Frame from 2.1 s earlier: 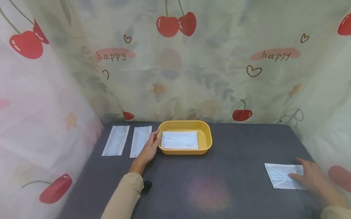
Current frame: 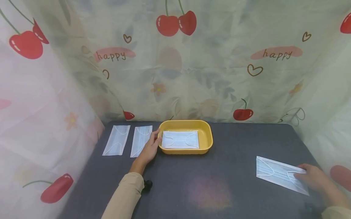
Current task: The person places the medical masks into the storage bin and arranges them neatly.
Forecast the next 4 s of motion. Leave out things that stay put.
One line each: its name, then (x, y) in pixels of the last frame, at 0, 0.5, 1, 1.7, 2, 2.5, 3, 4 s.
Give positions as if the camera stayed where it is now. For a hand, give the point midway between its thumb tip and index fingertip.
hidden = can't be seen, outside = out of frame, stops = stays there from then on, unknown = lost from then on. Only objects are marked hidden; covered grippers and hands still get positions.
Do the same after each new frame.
light blue medical mask: (281, 175) (276, 169) (272, 167) (266, 153) (261, 146) (255, 139) (248, 134) (227, 127)
right hand: (292, 169) (284, 159) (284, 160) (278, 148) (274, 140) (269, 134) (263, 128) (242, 120)

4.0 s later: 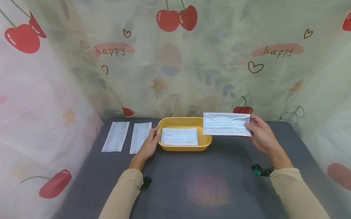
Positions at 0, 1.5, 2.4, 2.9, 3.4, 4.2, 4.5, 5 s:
light blue medical mask: (227, 124) (198, 121) (186, 124) (180, 128) (178, 130) (179, 133) (179, 136) (180, 136)
right hand: (241, 118) (211, 111) (199, 114) (192, 118) (191, 121) (192, 124) stops

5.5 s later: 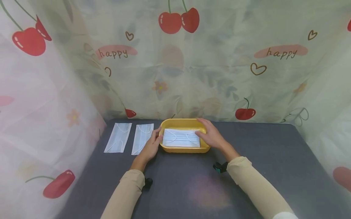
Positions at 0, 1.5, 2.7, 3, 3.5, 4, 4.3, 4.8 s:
left hand: (163, 130) (163, 130) (156, 130) (150, 133) (141, 140) (137, 144) (136, 146) (139, 148)
right hand: (196, 125) (208, 133) stops

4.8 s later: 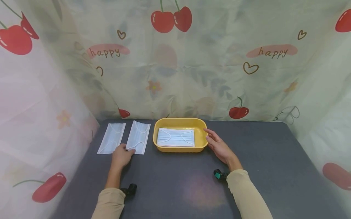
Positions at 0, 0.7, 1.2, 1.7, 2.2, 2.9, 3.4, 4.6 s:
light blue medical mask: (138, 137) (136, 131) (133, 128) (134, 120) (145, 117) (157, 119) (165, 118) (179, 129)
left hand: (133, 148) (125, 138) (121, 134) (120, 127) (129, 121) (139, 116) (148, 113) (165, 121)

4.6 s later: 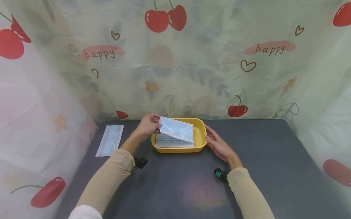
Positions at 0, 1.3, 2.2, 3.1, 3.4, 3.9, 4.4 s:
light blue medical mask: (177, 130) (176, 135) stops
left hand: (162, 121) (160, 127) (160, 124) (154, 125) unknown

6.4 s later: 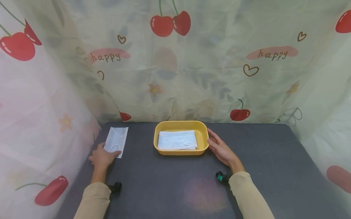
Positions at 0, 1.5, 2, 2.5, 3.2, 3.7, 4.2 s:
light blue medical mask: (115, 142) (114, 139) (118, 134) (124, 128) (132, 123) (142, 120) (151, 120)
left hand: (114, 147) (107, 142) (107, 136) (111, 129) (117, 121) (127, 118) (136, 117)

